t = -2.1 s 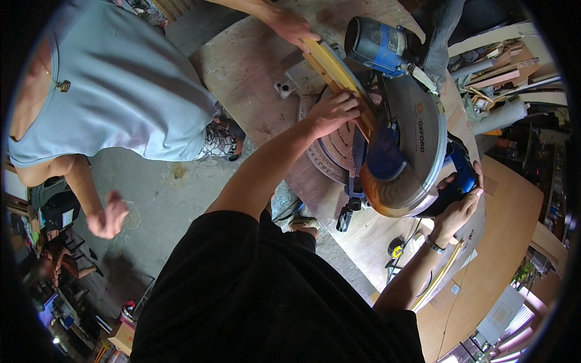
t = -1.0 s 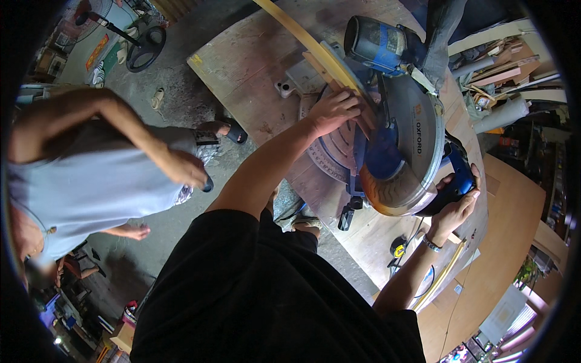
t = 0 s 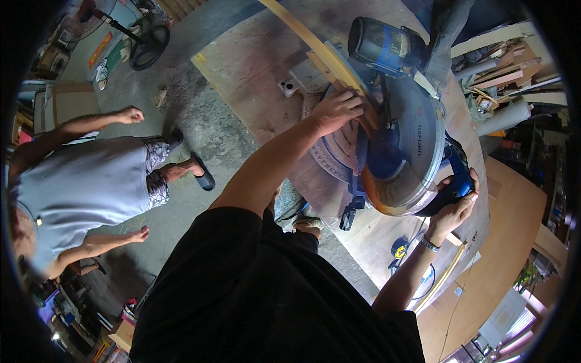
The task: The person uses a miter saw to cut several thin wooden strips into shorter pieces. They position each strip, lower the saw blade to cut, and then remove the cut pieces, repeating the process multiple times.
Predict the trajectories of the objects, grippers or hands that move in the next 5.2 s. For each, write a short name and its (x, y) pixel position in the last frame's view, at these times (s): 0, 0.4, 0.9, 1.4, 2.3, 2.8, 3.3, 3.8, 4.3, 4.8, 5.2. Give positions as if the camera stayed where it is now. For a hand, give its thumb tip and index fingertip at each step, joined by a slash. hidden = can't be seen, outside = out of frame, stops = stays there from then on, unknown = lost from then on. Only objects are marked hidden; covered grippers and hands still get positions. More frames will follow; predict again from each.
long wooden molding strip: (320, 48) (320, 48) (318, 47) (317, 45) (306, 43) (315, 45) (326, 57) (316, 53) (295, 55) (242, 75) (234, 91)
miter saw head with blue handle: (409, 142) (409, 142) (408, 141) (400, 143) (438, 94) stops
left hand: (354, 117)/(359, 112) (355, 117)/(359, 112) (353, 115)/(359, 111) (355, 117)/(363, 110) (354, 115)/(362, 105) (352, 111)/(363, 106) (349, 107)/(360, 104) (286, 14)/(274, 19) (270, 17)/(277, 19) (225, 20)/(239, 20) (197, 19)/(230, 16)
right hand: (477, 195)/(471, 169) (476, 197)/(470, 171) (474, 198)/(468, 172) (462, 202)/(458, 177) (486, 180)/(475, 177) (340, 139)/(365, 123) (337, 129)/(362, 117) (334, 131)/(362, 115) (328, 133)/(355, 118) (330, 183)/(320, 168) (281, 223)/(282, 199)

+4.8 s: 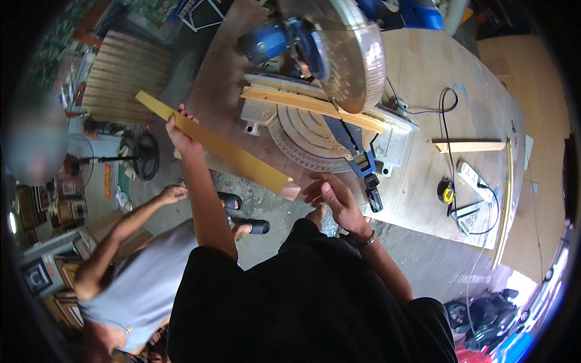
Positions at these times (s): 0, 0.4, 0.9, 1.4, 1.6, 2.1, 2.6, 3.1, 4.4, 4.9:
long wooden molding strip: (214, 143) (200, 171) (247, 274) (282, 319) (267, 318) (275, 310) (236, 282) (240, 237) (236, 242) (248, 289)
left hand: (170, 116)/(180, 108) (144, 139)/(163, 120) (167, 238)/(192, 233) (182, 300)/(218, 307) (179, 308)/(216, 310) (162, 284)/(173, 260) (192, 284)/(201, 266) (276, 273)/(259, 252) (314, 306)/(292, 288) (322, 294)/(300, 293)
right hand: (321, 187)/(310, 178) (301, 243)/(291, 223) (357, 304)/(350, 290) (379, 312)/(375, 306) (374, 306)/(370, 302) (371, 314)/(357, 311) (384, 282)/(368, 276) (402, 239)/(386, 242) (396, 205)/(391, 216) (387, 233)/(386, 225)

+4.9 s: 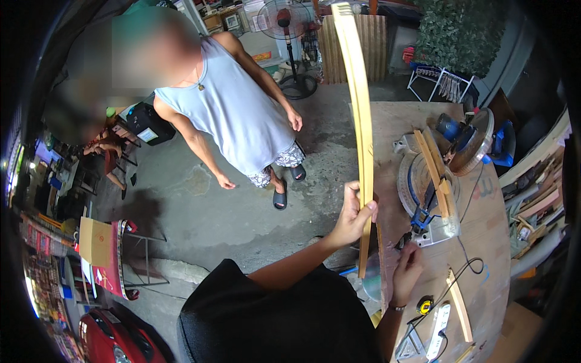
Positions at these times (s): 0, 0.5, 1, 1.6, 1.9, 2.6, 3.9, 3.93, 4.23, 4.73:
long wooden molding strip: (365, 145) (395, 179) (417, 220) (374, 257) (370, 258) (384, 266) (386, 191) (385, 186) (400, 163) (400, 134)
left hand: (373, 204)/(366, 188) (384, 226)/(380, 204) (375, 236)/(381, 215) (388, 276)/(408, 273) (385, 299)/(394, 294) (353, 181)/(361, 179) (381, 209)/(393, 207) (382, 202)/(394, 200) (395, 164)/(404, 164) (396, 131)/(403, 129)
right hand: (404, 249)/(405, 248) (403, 198)/(409, 193) (471, 254)/(462, 252) (394, 335)/(396, 338) (384, 315)/(400, 308) (389, 328)/(400, 330) (395, 237)/(410, 239) (402, 239)/(417, 241) (456, 248)/(457, 248) (436, 206)/(444, 202)

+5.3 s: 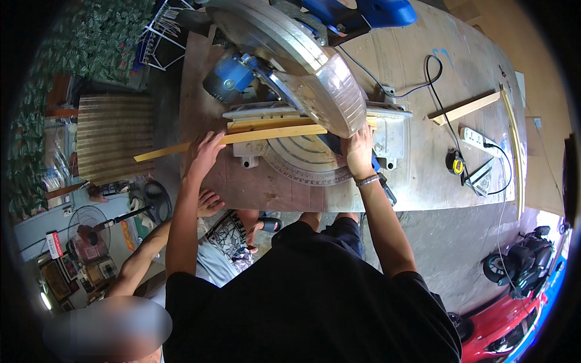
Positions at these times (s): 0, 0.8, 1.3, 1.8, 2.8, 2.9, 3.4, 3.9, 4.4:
long wooden molding strip: (231, 139) (234, 131) (235, 132) (242, 172) (273, 178) (265, 187) (216, 203) (183, 229) (201, 213)
short mitered wood piece: (368, 123) (364, 122) (411, 145) (426, 155) stops
left hand: (223, 144)/(222, 134) (225, 137)/(226, 125) (227, 136)/(228, 126) (240, 176)/(251, 162) (249, 198)/(222, 201) (240, 193)/(228, 191) (210, 196)/(201, 190) (170, 241)/(179, 206) (181, 228)/(198, 204)
right hand: (345, 131)/(346, 117) (357, 134)/(366, 117) (419, 159)/(426, 145) (362, 205)/(365, 190) (347, 199)/(353, 185) (342, 207)/(346, 193) (300, 136)/(302, 116) (299, 151)/(296, 133) (324, 228)/(320, 216)

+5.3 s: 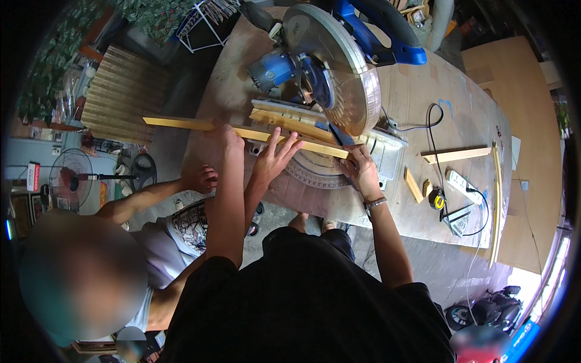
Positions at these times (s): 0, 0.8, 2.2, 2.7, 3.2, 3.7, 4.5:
long wooden molding strip: (245, 133) (247, 117) (268, 117) stops
left hand: (205, 119)/(207, 122) (224, 109)/(228, 109) (241, 111)/(240, 113) (292, 125)/(286, 128) (289, 121)/(287, 128) (280, 119)/(278, 127) (291, 120)/(297, 129)
right hand: (344, 160)/(346, 148) (336, 155)/(340, 141) (353, 144)/(360, 139) stops

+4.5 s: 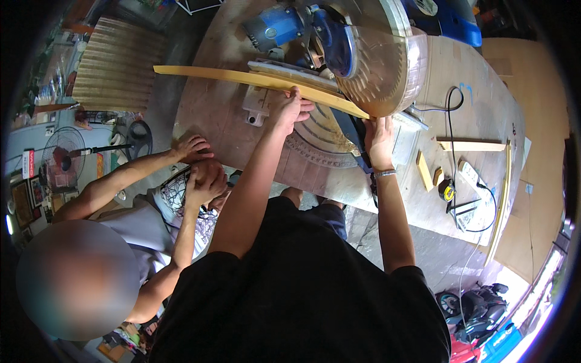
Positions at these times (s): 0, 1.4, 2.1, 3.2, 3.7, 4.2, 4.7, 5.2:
long wooden molding strip: (265, 81) (259, 78) (259, 80) (270, 78) (262, 80) (264, 81) (252, 86) (235, 112)
left hand: (296, 86)/(302, 95) (301, 86)/(301, 94) (298, 83)/(306, 94) (305, 83)/(312, 91) (302, 86)/(306, 93) (301, 86)/(305, 95) (296, 87)/(295, 94) (287, 127)/(281, 117)
right hand: (367, 120)/(373, 112) (368, 118)/(370, 102) (367, 123)/(365, 113) outside (385, 139)/(382, 140) (373, 143)/(373, 144) (347, 125)/(352, 101) (340, 163)/(343, 148)

